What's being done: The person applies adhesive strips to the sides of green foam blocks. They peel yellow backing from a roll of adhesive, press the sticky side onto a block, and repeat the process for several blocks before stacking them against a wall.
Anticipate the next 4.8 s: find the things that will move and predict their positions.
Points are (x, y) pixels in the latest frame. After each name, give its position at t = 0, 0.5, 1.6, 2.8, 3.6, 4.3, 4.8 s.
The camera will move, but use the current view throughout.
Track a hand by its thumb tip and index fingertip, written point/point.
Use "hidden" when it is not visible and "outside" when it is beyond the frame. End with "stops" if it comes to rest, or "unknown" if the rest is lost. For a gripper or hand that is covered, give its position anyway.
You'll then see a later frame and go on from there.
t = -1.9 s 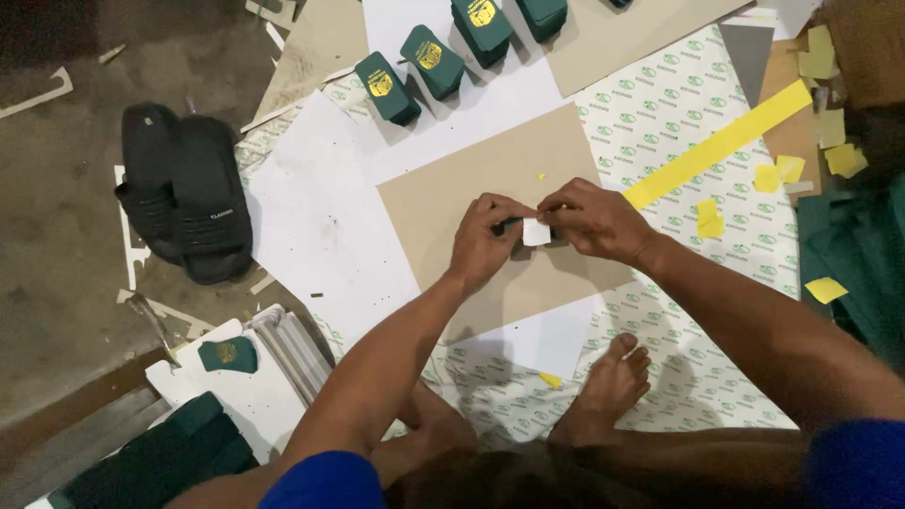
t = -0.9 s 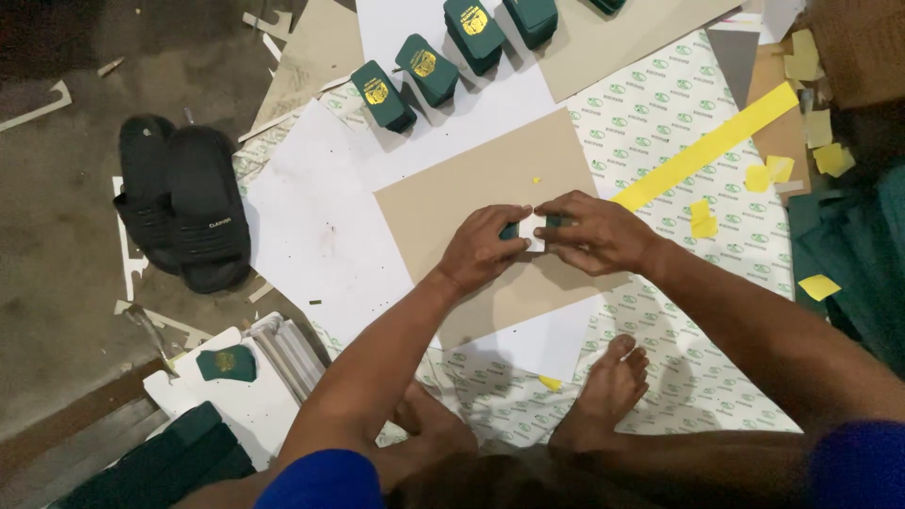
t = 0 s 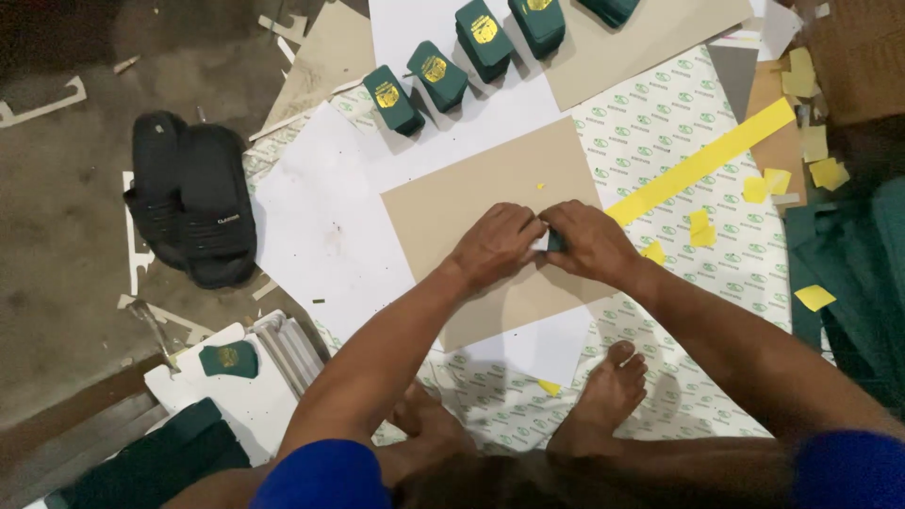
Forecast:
green bundle with white band: (544, 238) (526, 232) (524, 232) (104, 186) (230, 451) outside outside
left hand: (535, 254)/(539, 231) (526, 276)/(507, 205) (524, 258)/(513, 204) outside outside outside outside
right hand: (540, 257)/(539, 219) (539, 263)/(531, 208) (542, 255)/(515, 196) (432, 197)/(374, 146) (352, 317)/(318, 266) outside outside

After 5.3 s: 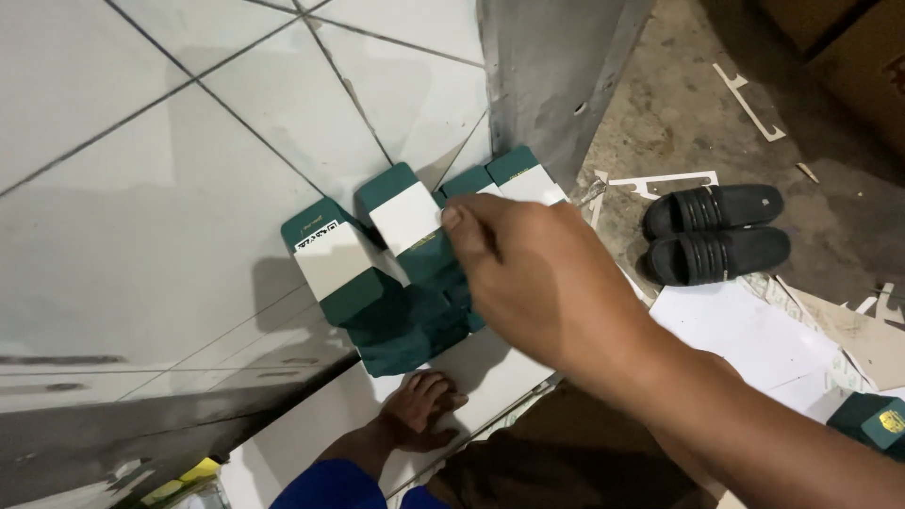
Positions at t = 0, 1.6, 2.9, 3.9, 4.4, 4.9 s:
left hand: (452, 435)/(463, 397) (678, 389)/(705, 397) outside outside outside outside
right hand: (442, 209)/(447, 223) outside outside outside outside outside

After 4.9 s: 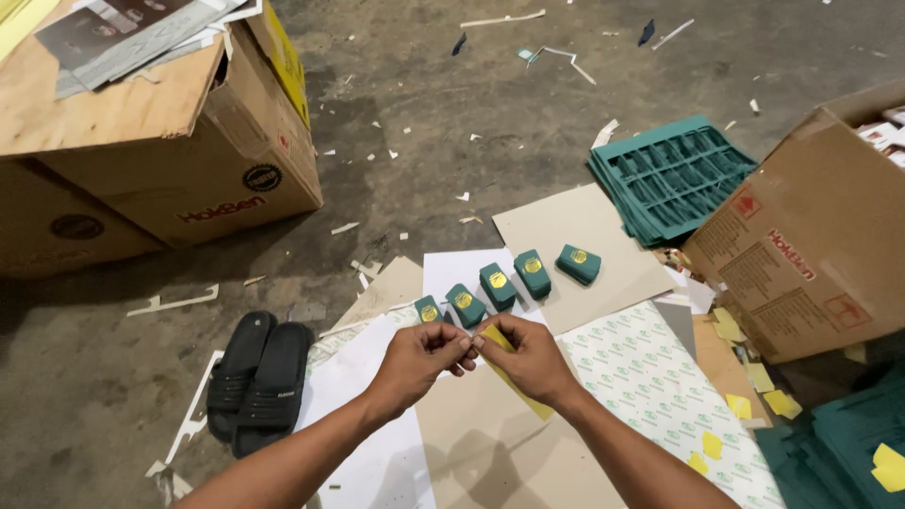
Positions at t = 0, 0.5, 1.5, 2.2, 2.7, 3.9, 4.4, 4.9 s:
long yellow adhesive strip: (516, 372) (516, 383) (501, 349) (511, 382) (474, 324) (469, 398) (461, 403) (468, 393)
right hand: (478, 341)/(477, 340) (477, 348)/(475, 348) (484, 350)/(483, 346) (479, 341)/(490, 312) (475, 344)/(478, 343) (504, 322)/(494, 325) (508, 323)/(501, 325) (514, 327)/(509, 327)

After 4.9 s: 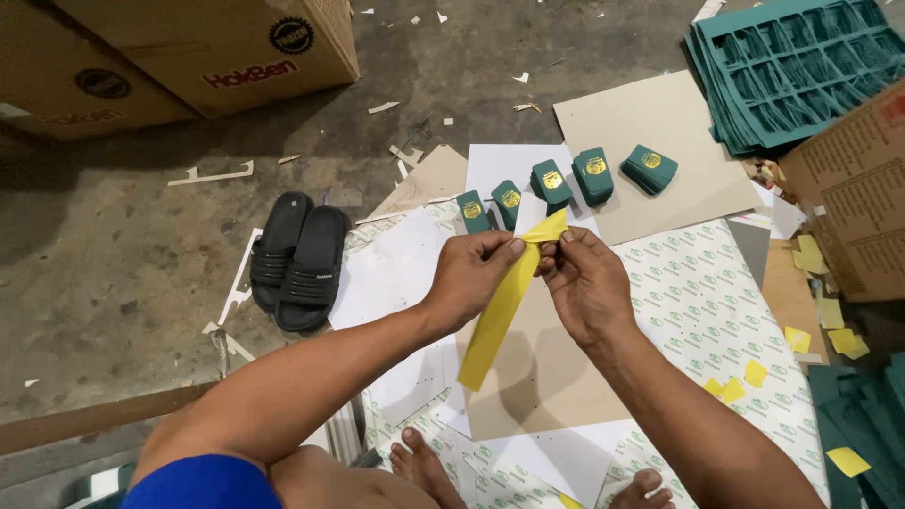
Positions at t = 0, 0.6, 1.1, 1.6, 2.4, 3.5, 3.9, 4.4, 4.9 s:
long yellow adhesive strip: (505, 300) (512, 316) (553, 386) (556, 374) (537, 374) stops
torn piece of yellow backing: (547, 228) (836, 162) hidden hidden hidden hidden hidden hidden hidden
left hand: (520, 245)/(527, 252) (529, 258)/(538, 268) (557, 304)/(564, 305) (567, 314)/(530, 278) (628, 299)/(624, 282) (636, 295)/(627, 275) (648, 302)/(637, 275) (641, 296)/(639, 275) (645, 306)/(651, 284)
right hand: (567, 236)/(561, 236) (869, 171)/(854, 186) outside outside (778, 130)/(774, 133) unknown

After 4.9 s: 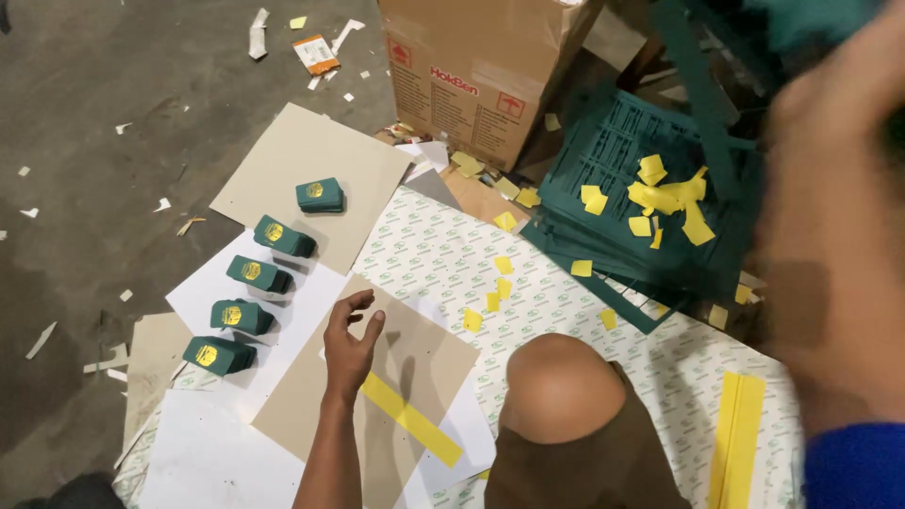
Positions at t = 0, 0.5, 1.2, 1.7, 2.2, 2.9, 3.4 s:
stack of green die-cut sheets: hidden (695, 163) (593, 192) hidden hidden hidden hidden
green stack with yellow logo: (218, 355) (218, 355) (218, 355) (218, 355) (218, 355) (193, 362) (190, 368)
left hand: (382, 316)/(371, 296) (393, 328)/(384, 310) (387, 347)/(383, 333) (85, 383)/(99, 376) (143, 356)/(164, 351) (167, 360)/(177, 371) (174, 364)/(181, 373)

